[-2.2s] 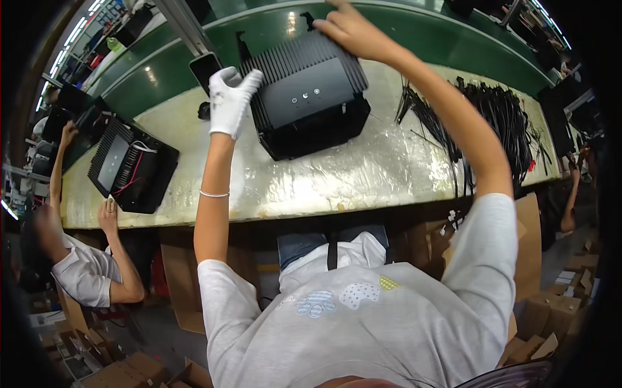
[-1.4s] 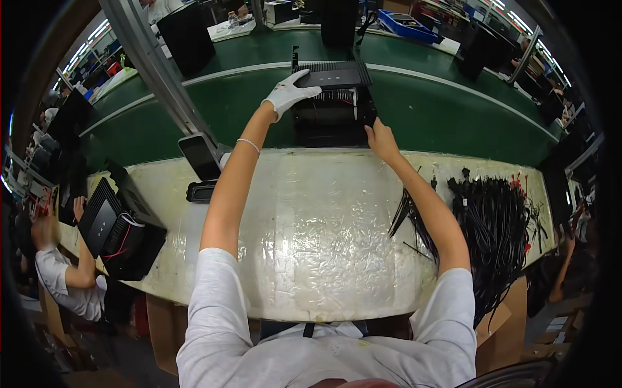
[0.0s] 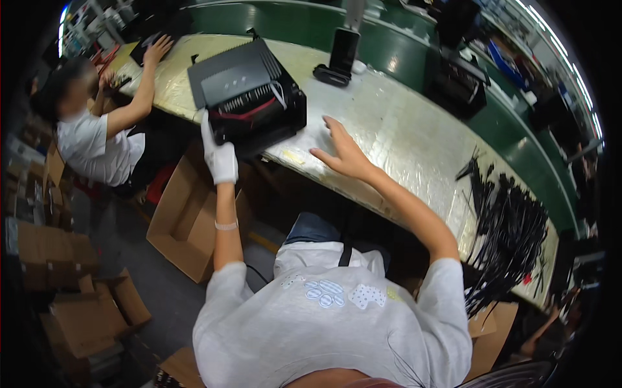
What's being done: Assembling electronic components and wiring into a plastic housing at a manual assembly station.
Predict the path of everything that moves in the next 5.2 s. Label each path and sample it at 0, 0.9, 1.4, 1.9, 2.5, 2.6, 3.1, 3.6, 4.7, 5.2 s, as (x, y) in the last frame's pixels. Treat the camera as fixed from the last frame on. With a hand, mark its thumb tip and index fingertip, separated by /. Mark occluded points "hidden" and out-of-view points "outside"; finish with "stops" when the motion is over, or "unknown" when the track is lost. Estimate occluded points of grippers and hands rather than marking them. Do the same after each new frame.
black plastic housing: (260, 112) (395, 150) (413, 120) stops
ribbed black cover with circuit board: (233, 76) (396, 115) (405, 84) (380, 202) (393, 197) stops
bundled black power cord: hidden hidden hidden hidden (522, 207) (517, 194) (429, 131) (438, 137) (429, 121) (427, 120)
left hand: (225, 144)/(207, 111) (351, 166)/(350, 129) (385, 71)/(368, 58) (336, 216)/(344, 198) (363, 208)/(367, 192) (394, 204)/(406, 190) (408, 29)/(419, 35) (448, 12)/(461, 25) (447, 46)/(456, 54) (430, 62)/(419, 71)
right hand: (316, 150)/(325, 118) (419, 196)/(423, 180) (443, 98)/(442, 100) (461, 228)/(471, 211) (527, 227)/(528, 224) (525, 220)/(522, 213) (413, 196)/(395, 190) (416, 201)/(416, 201) (412, 194)/(413, 188) (462, 200)/(464, 190)

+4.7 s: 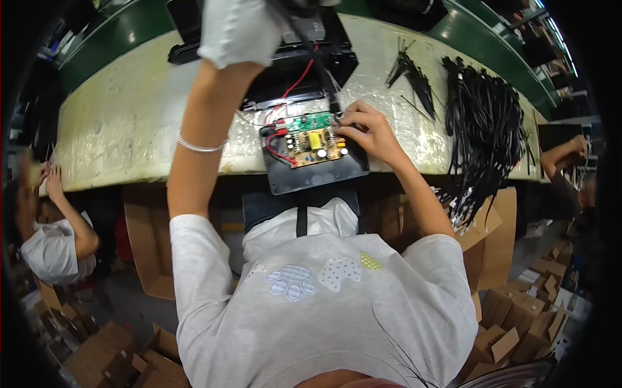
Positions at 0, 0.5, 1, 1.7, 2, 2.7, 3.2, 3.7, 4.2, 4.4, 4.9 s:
bundled black power cord: (309, 44) (320, 38) (332, 41) stops
black zip tie: hidden hidden (400, 105) (346, 93) (341, 94) (321, 100) (339, 99) stops
left hand: outside outside (341, 116)/(321, 112) (329, 101)/(324, 94) (329, 101)/(323, 96) (305, 104)/(299, 105) (327, 98)/(331, 91) (315, 106)/(338, 90) stops
right hand: (340, 130)/(339, 121) (408, 106)/(405, 95) (407, 112)/(407, 110) (356, 89)/(352, 89) (353, 93)/(348, 94) (338, 109)/(334, 101) (346, 106)/(345, 99) (349, 107)/(350, 102) (349, 105)/(351, 99) stops

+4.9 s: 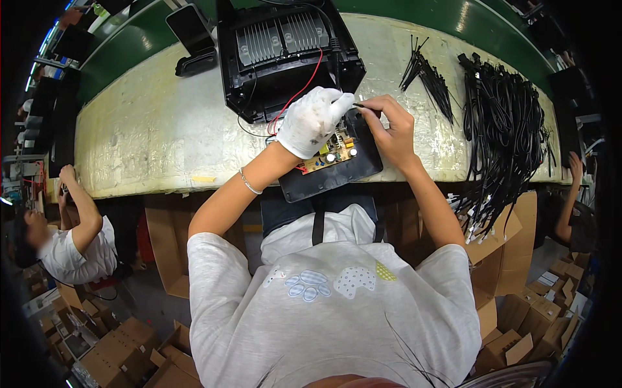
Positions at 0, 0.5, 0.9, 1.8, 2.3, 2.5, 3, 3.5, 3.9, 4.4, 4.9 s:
black zip tie: (357, 106) (360, 104) (360, 101) (352, 87) (357, 101) (357, 103) (362, 100) hidden hidden hidden hidden
left hand: (332, 113)/(353, 97) (340, 110)/(356, 94) (348, 113)/(359, 104) (346, 96)/(338, 76) (348, 92)/(327, 96) (354, 98)/(330, 93) (356, 98)/(332, 88) (305, 194)/(307, 184) (322, 202)/(329, 202) (318, 207)/(329, 202) (311, 160)/(289, 135)
right hand: (364, 110)/(364, 105) (365, 109)/(365, 103) (364, 109)/(362, 106) (460, 186)/(438, 203) (365, 107)/(366, 99) (361, 107)/(368, 106) (380, 112)/(385, 110) (330, 105)/(307, 101) (283, 115)/(266, 118) (283, 116)/(276, 110) (292, 124)/(294, 102)

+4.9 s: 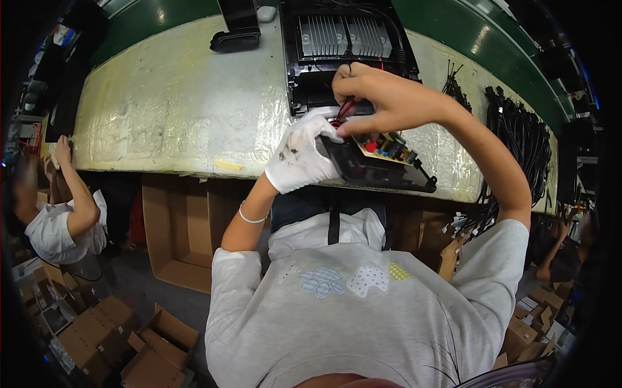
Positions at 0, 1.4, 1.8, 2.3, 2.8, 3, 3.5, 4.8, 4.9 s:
ribbed black cover with circuit board: (379, 158) (388, 140) (387, 141) (390, 139) (391, 139) (388, 134) (360, 40) outside outside
left hand: (350, 164)/(335, 136) (355, 130)/(352, 109) (351, 129)/(350, 112) (352, 126)/(353, 113) (350, 129)/(346, 112) (350, 135)/(350, 113) (297, 20)/(271, 16) outside (180, 16)/(140, 19)
right hand: (346, 127)/(349, 104) (370, 95)/(361, 87) (376, 112)/(368, 105) (369, 96)/(356, 83) (376, 104)/(368, 96) (388, 93)/(401, 73) (412, 6)/(427, 7) (385, 77)/(391, 45) (378, 92)/(379, 59)

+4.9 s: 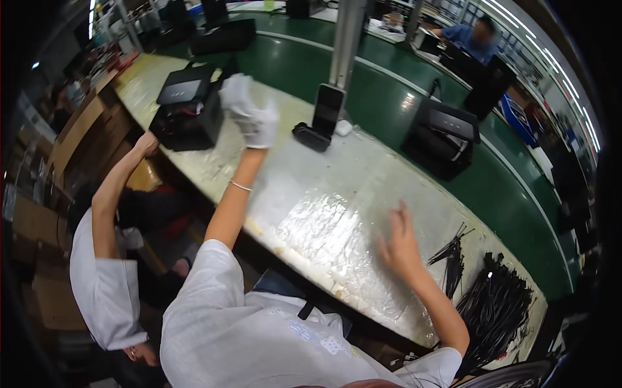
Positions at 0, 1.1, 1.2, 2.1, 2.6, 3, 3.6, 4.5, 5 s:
black plastic housing: (192, 114) (250, 242) (261, 264) (374, 211) stops
ribbed black cover with circuit board: (185, 87) (230, 195) (245, 231) (386, 175) (328, 273) (345, 279) stops
left hand: (279, 95)/(253, 79) (199, 208)/(193, 184) (214, 239)/(197, 207) (357, 161)/(352, 141) (293, 243)/(295, 238) (295, 288)/(316, 247) (311, 298)/(319, 288) (322, 378)/(340, 379) outside
right hand: (387, 229)/(399, 203) (308, 247)/(300, 233) (325, 274)/(318, 254) (425, 201)/(426, 188) (367, 299)/(369, 295) (390, 305)/(393, 291) (470, 310)/(470, 319) (448, 307)/(453, 317) (465, 311)/(456, 315)

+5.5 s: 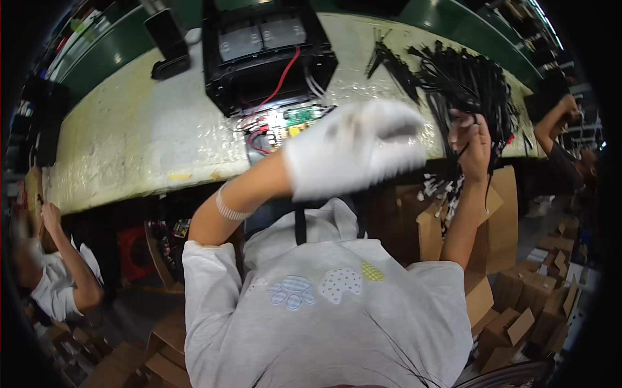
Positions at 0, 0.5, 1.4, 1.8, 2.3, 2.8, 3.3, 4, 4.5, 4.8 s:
bundled black power cord: (452, 87) (392, 57) (309, 51) (315, 45) (308, 39) stops
black zip tie: hidden hidden hidden hidden (390, 77) (372, 84) (362, 78) (324, 94) (317, 91) (329, 92)
left hand: (413, 160)/(416, 135) outside unknown
right hand: (475, 126)/(463, 117) (394, 142)/(386, 133) (324, 115)/(325, 113) (327, 117)/(327, 114) (391, 79)/(395, 79) (378, 86)/(381, 82) (363, 87)/(367, 84) (336, 101)/(336, 93) (321, 102)/(322, 93) (333, 99)/(336, 94)

